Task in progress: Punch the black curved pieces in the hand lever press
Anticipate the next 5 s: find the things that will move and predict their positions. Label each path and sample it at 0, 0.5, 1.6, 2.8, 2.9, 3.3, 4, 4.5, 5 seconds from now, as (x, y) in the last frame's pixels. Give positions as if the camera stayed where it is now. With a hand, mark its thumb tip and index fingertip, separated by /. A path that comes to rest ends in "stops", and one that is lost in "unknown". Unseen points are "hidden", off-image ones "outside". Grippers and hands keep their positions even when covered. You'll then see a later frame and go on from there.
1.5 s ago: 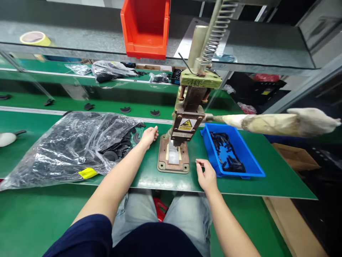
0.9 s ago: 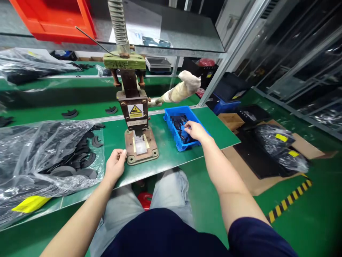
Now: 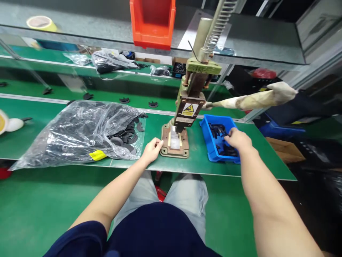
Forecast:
tape-wrapped press lever: (250, 101) (250, 101) (250, 101) (215, 135) (213, 135) (213, 134) (214, 136) (215, 136) (213, 133)
small black plastic part: (227, 137) (184, 169) (178, 165) (176, 135) stops
black curved piece: hidden hidden hidden hidden hidden (139, 124) (171, 135) stops
left hand: (163, 142)/(161, 146) (176, 173)/(179, 164) (178, 169)/(175, 162) (173, 137)/(174, 138) (171, 136)/(172, 136) (144, 128)/(138, 123) (173, 134)/(169, 133) (176, 135)/(170, 135) (176, 136)/(174, 134)
right hand: (224, 136)/(228, 135) (183, 172)/(184, 166) (183, 168)/(178, 161) (207, 156)/(214, 163) (205, 157)/(211, 164) stops

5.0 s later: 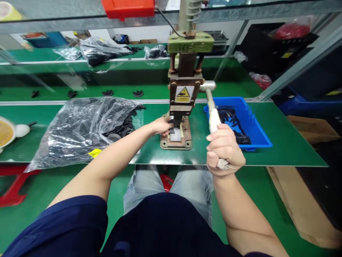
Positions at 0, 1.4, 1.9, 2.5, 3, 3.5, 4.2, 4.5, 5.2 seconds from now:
tape-wrapped press lever: (215, 121) hidden hidden (215, 122) (215, 122) (214, 122) (248, 77) (277, 66) (277, 66)
small black plastic part: (176, 126) hidden hidden hidden hidden hidden hidden hidden (187, 152)
black curved piece: (172, 125) (174, 126) (174, 126) (174, 126) (174, 126) (174, 126) (174, 127) (166, 133) (174, 155)
black curved piece: hidden (129, 119) (137, 123) (156, 125) (169, 123) (169, 124) (169, 126) (161, 133) (169, 153)
left hand: (177, 126)/(175, 125) (134, 135)/(135, 128) (142, 126)/(139, 127) (161, 125)/(155, 127) (172, 125)/(167, 127) (173, 127)/(167, 127) (174, 126)/(170, 128) (167, 132)/(161, 135) (177, 151)/(168, 153)

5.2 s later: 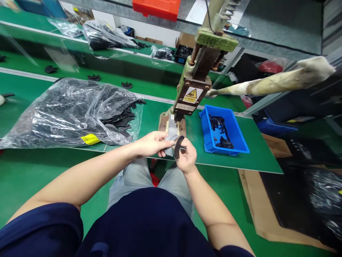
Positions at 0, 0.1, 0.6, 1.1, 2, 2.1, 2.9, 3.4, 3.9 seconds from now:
black curved piece: (178, 146) (176, 143) (173, 139) (174, 147) (163, 90) stops
small black plastic part: hidden hidden hidden hidden hidden hidden (220, 134) (186, 147) (172, 151)
left hand: (179, 143)/(168, 145) (178, 142)/(167, 143) (174, 142)/(169, 135) (175, 142)/(165, 148) (161, 93)/(160, 98) (161, 100)/(159, 105) (159, 133)/(156, 139) (181, 150)/(185, 141) (172, 153)/(175, 149)
right hand: (175, 147)/(175, 146) (175, 147)/(175, 145) (176, 148)/(174, 144) (175, 152)/(174, 148) (204, 145)/(202, 140) (217, 138)/(214, 136) (218, 136)/(222, 135) (187, 149)/(189, 152) (178, 153)/(177, 150)

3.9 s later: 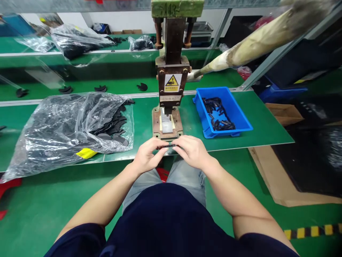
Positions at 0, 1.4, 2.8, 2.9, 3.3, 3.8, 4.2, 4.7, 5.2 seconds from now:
tape-wrapped press lever: (256, 44) (203, 107) stops
small black plastic part: (170, 146) (167, 118) (167, 118) (167, 118) (167, 118) (167, 118) hidden hidden hidden
black curved piece: hidden hidden hidden hidden hidden hidden hidden (119, 138) (120, 122)
left hand: (166, 150)/(169, 145) (146, 125)/(148, 122) (164, 116)/(159, 117) (167, 117)/(160, 118) (166, 116)/(159, 118) (170, 118)/(164, 117) (140, 124)/(140, 124) (118, 143)/(119, 140) (125, 124)/(120, 126)
right hand: (174, 148)/(173, 145) (197, 134)/(202, 139) (199, 136)/(202, 140) (199, 136)/(202, 139) (199, 138)/(200, 140) (200, 137)/(201, 139) (198, 134)/(201, 138) stops

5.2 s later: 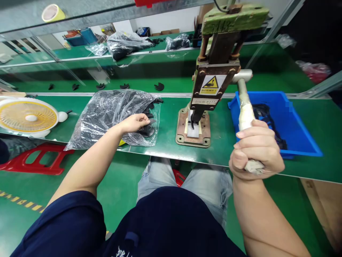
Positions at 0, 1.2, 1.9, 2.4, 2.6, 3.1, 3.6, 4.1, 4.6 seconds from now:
tape-wrapped press lever: (247, 118) (246, 119) (245, 118) (332, 48) outside stops
small black plastic part: hidden hidden hidden hidden hidden (203, 147) (196, 145) (193, 145) hidden
black curved piece: (192, 122) (192, 122) (192, 122) (187, 123) (181, 131) (184, 152) (184, 146) (180, 149) (175, 92)
black curved piece: (148, 121) (186, 119) (186, 121) (183, 123) (179, 130) (183, 147) (185, 143) (180, 139) hidden
left hand: (152, 123)/(148, 124) (191, 121)/(185, 121) (193, 121)/(184, 121) (190, 120)/(181, 123) (186, 127)/(177, 131) (193, 145)/(181, 145) (187, 144)/(180, 145) (183, 140)/(178, 140) (177, 93)/(174, 96)
right hand: (235, 150)/(238, 155) (235, 151)/(239, 156) (235, 153)/(240, 157) (316, 84)/outside (206, 134)/(211, 125) (190, 148)/(190, 146) (190, 150)/(189, 149) (190, 149)/(187, 142) (213, 157)/(210, 146)

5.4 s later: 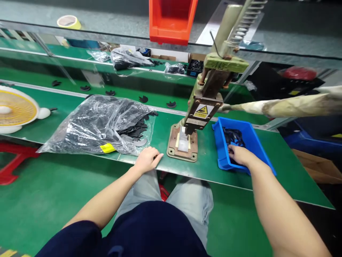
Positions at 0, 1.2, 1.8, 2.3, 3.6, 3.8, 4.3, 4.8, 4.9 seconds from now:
tape-wrapped press lever: (283, 107) (283, 107) (283, 107) (288, 116) (226, 140) stops
small black plastic part: (230, 151) (187, 172) (185, 158) (184, 138) stops
black curved piece: hidden hidden hidden hidden (143, 146) (149, 137) (166, 136) (179, 135) (179, 135)
left hand: (161, 155)/(157, 160) (184, 175)/(186, 171) (176, 157)/(179, 155) (179, 139)/(182, 139) (141, 145)/(143, 141) (146, 140)/(149, 137) (168, 138)/(164, 140) (184, 136)/(178, 135) (185, 137)/(179, 136)
right hand: (226, 153)/(228, 153) (192, 174)/(193, 166) (198, 164)/(197, 156) outside/(289, 102) (218, 165)/(220, 170) (220, 166)/(219, 171) stops

